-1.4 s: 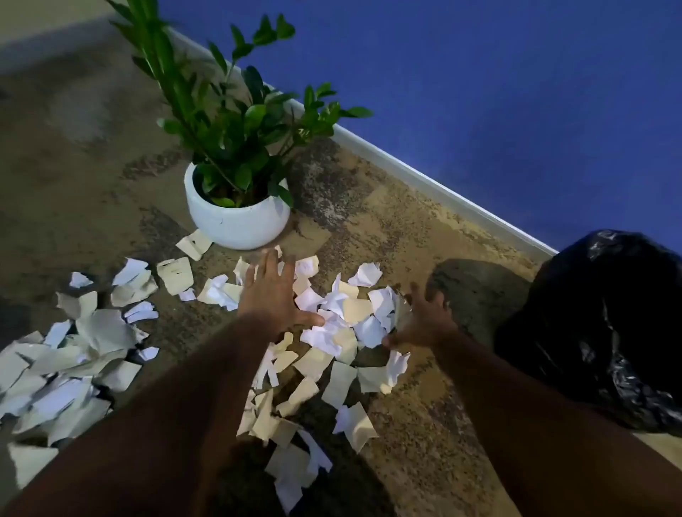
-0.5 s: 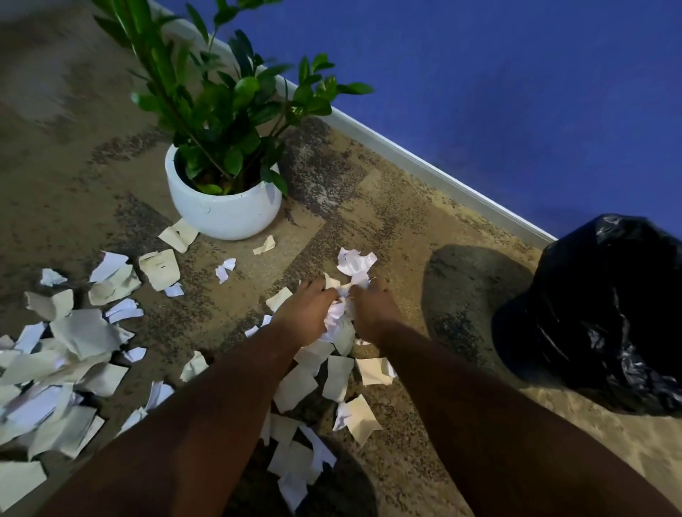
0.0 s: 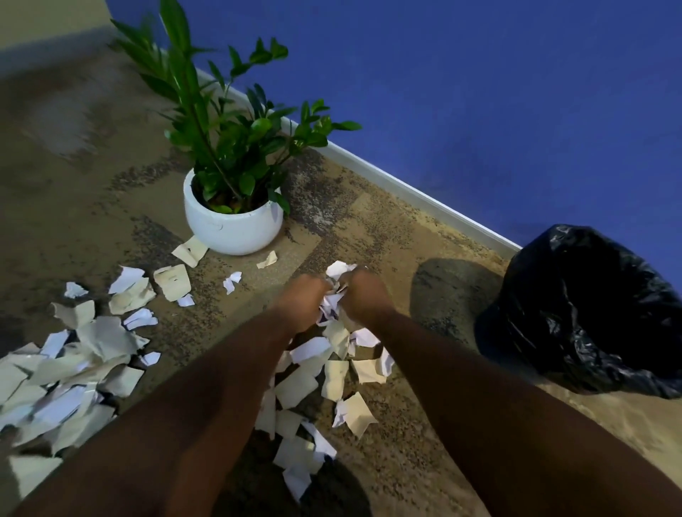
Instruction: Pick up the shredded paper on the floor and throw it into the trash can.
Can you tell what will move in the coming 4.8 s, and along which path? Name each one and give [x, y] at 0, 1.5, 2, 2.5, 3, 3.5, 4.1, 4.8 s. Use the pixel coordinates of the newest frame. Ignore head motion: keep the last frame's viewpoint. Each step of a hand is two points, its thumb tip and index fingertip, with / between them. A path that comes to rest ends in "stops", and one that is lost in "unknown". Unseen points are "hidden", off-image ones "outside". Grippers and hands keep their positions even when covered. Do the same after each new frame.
bunch of torn paper scraps: [335, 295] [670, 279] [602, 339] hidden hidden hidden hidden hidden
left hand: [320, 305]/[331, 286] [635, 282]/[651, 270] [618, 297]/[638, 251] [454, 257]/[456, 222] [352, 336]/[343, 281] [367, 356]/[355, 297] [355, 375]/[359, 324] [370, 338]/[366, 335]
right hand: [344, 303]/[338, 287] [678, 278]/[662, 272] [642, 294]/[638, 271] [505, 227]/[502, 211] [365, 316]/[358, 275] [355, 305]/[336, 273] [383, 388]/[359, 313] [367, 352]/[372, 343]

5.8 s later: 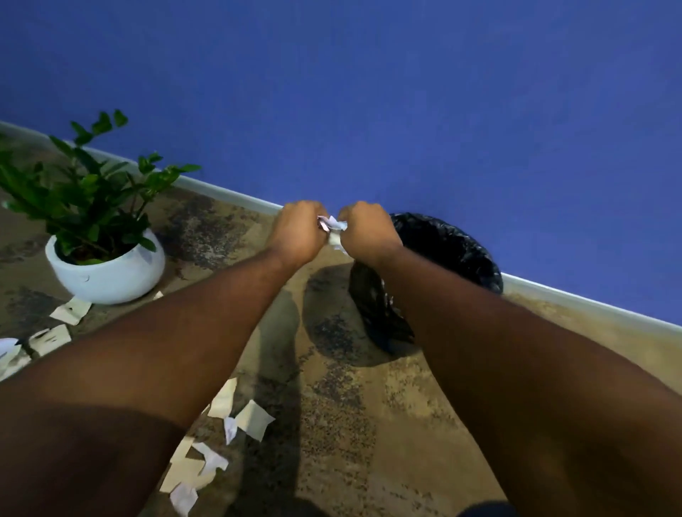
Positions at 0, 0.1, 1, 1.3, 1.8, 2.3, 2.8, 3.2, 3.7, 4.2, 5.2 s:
bunch of torn paper scraps: [334, 229] [358, 230] [419, 292] [419, 292] hidden hidden hidden hidden hidden hidden hidden
cream and white paper scraps: [175, 314] [175, 314] [175, 314] [175, 314] [175, 314] [173, 315] [186, 341] [191, 341] [203, 320] [292, 255] [414, 280]
small white paper scrap: hidden hidden hidden [316, 323] [316, 323] [309, 323] [305, 329] [287, 337] [273, 301] [308, 241] [424, 294]
left hand: [320, 226]/[325, 227] [346, 223]/[351, 221] [428, 262]/[425, 214] [377, 233]/[371, 211] [252, 300]/[251, 277] [206, 355]/[203, 299] [177, 342]/[194, 319] [177, 338]/[189, 332] [194, 325]/[201, 317] [286, 257]/[290, 257] [433, 252]/[436, 222]
right hand: [346, 239]/[345, 239] [376, 234]/[368, 236] [441, 257]/[443, 241] [404, 223]/[401, 220] [299, 279]/[288, 266] [299, 330]/[299, 311] [302, 324]/[296, 312] [283, 331]/[280, 326] [276, 297]/[269, 295] [316, 240]/[310, 243] [451, 238]/[444, 229]

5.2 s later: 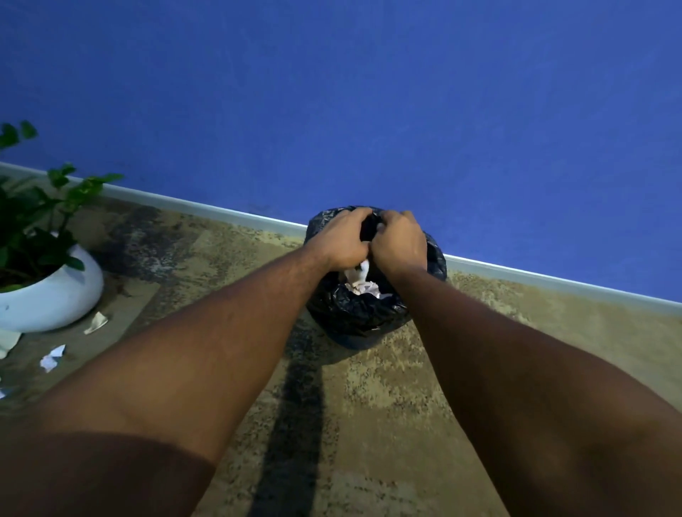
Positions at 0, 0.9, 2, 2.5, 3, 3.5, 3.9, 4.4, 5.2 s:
bunch of torn paper scraps: [144, 421] [144, 421] [112, 434] [111, 438] [131, 349] [259, 248] [367, 239] [372, 287] hidden
left hand: [372, 243]/[373, 213] [133, 408]/[118, 356] [112, 468]/[74, 419] [84, 450]/[93, 435] [109, 367]/[112, 363] [240, 255]/[248, 258] [355, 240]/[362, 235] [371, 265]/[371, 221] [211, 300]/[203, 272]
right hand: [387, 227]/[382, 219] [164, 370]/[150, 340] [112, 444]/[90, 413] [104, 434]/[100, 439] [124, 354]/[122, 356] [254, 252]/[256, 252] [376, 245]/[369, 236] [377, 263]/[373, 239] [218, 287]/[210, 269]

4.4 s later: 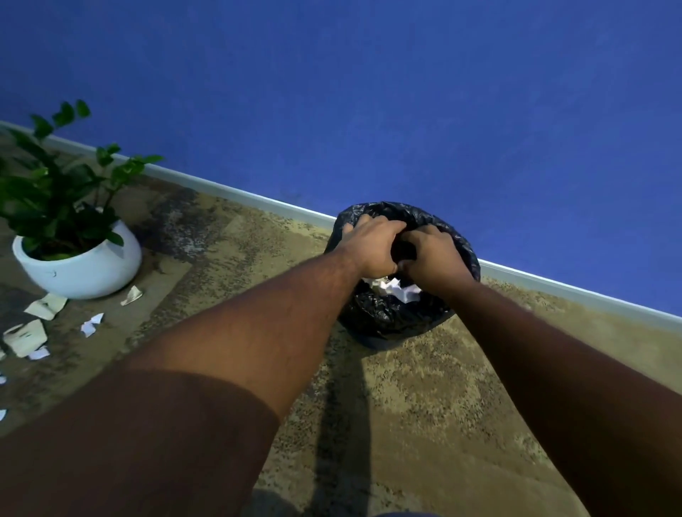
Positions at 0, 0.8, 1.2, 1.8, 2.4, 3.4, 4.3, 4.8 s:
bunch of torn paper scraps: [187, 440] [187, 440] [187, 440] [184, 439] [193, 435] [275, 236] [375, 290] hidden
left hand: [398, 266]/[402, 219] [234, 287]/[229, 258] [176, 408]/[169, 373] [177, 485]/[157, 411] [183, 452]/[182, 423] [262, 241]/[278, 234] [353, 260]/[357, 219] [171, 355]/[152, 327]
right hand: [404, 264]/[402, 239] [241, 275]/[235, 257] [187, 398]/[171, 375] [213, 427]/[166, 412] [188, 432]/[188, 424] [282, 237]/[282, 243] [370, 240]/[373, 250] [191, 349]/[184, 335]

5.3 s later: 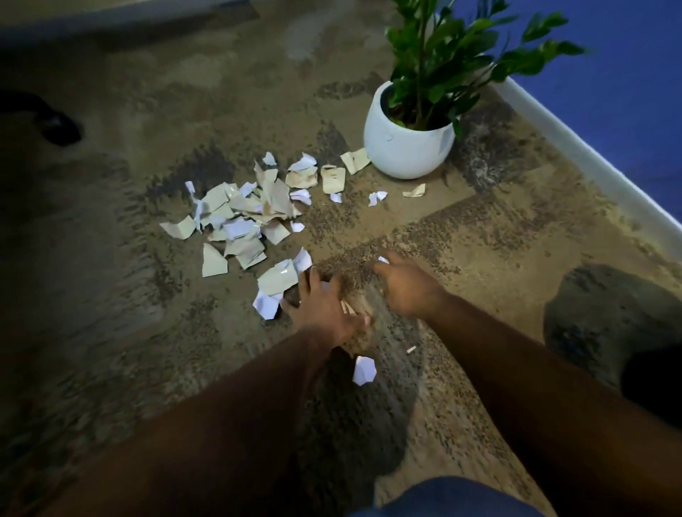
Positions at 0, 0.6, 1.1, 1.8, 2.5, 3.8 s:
small bunch of white and cream paper scraps: [332, 301] [357, 346] [381, 353] [595, 269] outside hidden
small white paper scrap: [384, 260] [403, 304] [414, 331] [614, 272] outside hidden
left hand: [369, 316]/[338, 275] [386, 382]/[375, 330] [376, 353]/[381, 349] [591, 271]/[586, 264] outside [424, 211]/[437, 182]
right hand: [390, 287]/[370, 263] [396, 346]/[390, 304] [426, 353]/[407, 324] [631, 290]/[631, 289] outside [458, 228]/[470, 207]

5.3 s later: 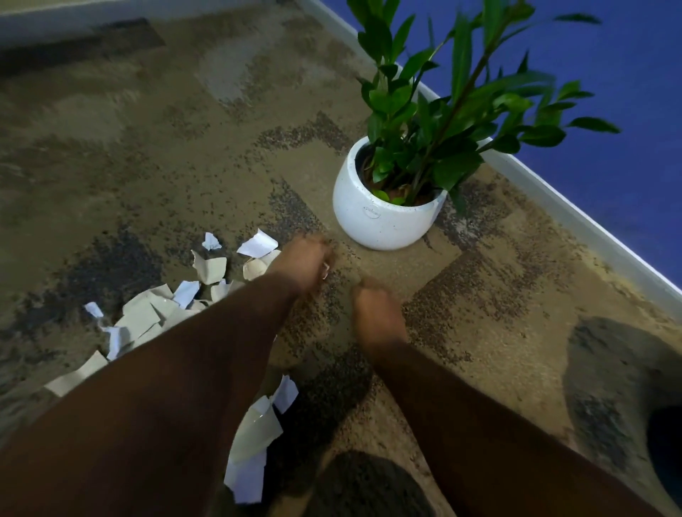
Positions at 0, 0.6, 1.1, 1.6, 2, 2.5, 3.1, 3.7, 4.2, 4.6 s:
cream paper scraps: [323, 271] [378, 294] outside outside outside hidden hidden hidden hidden hidden
small white and cream paper scraps: [364, 286] [431, 310] outside outside outside hidden hidden hidden hidden hidden
large bunch of torn paper scraps: [155, 317] [155, 317] [155, 317] [155, 317] [155, 317] [155, 317] [155, 317] [212, 321] [218, 327] [236, 341]
left hand: [321, 268]/[329, 263] [377, 293]/[379, 291] outside outside outside outside [288, 388]/[243, 312] [220, 383]/[162, 286] [213, 359]/[203, 328] [217, 362]/[223, 366]
right hand: [358, 304]/[352, 294] [431, 329]/[423, 326] outside outside outside outside [321, 381]/[324, 298] [237, 374]/[211, 268] [222, 356]/[208, 327] [242, 358]/[245, 353]

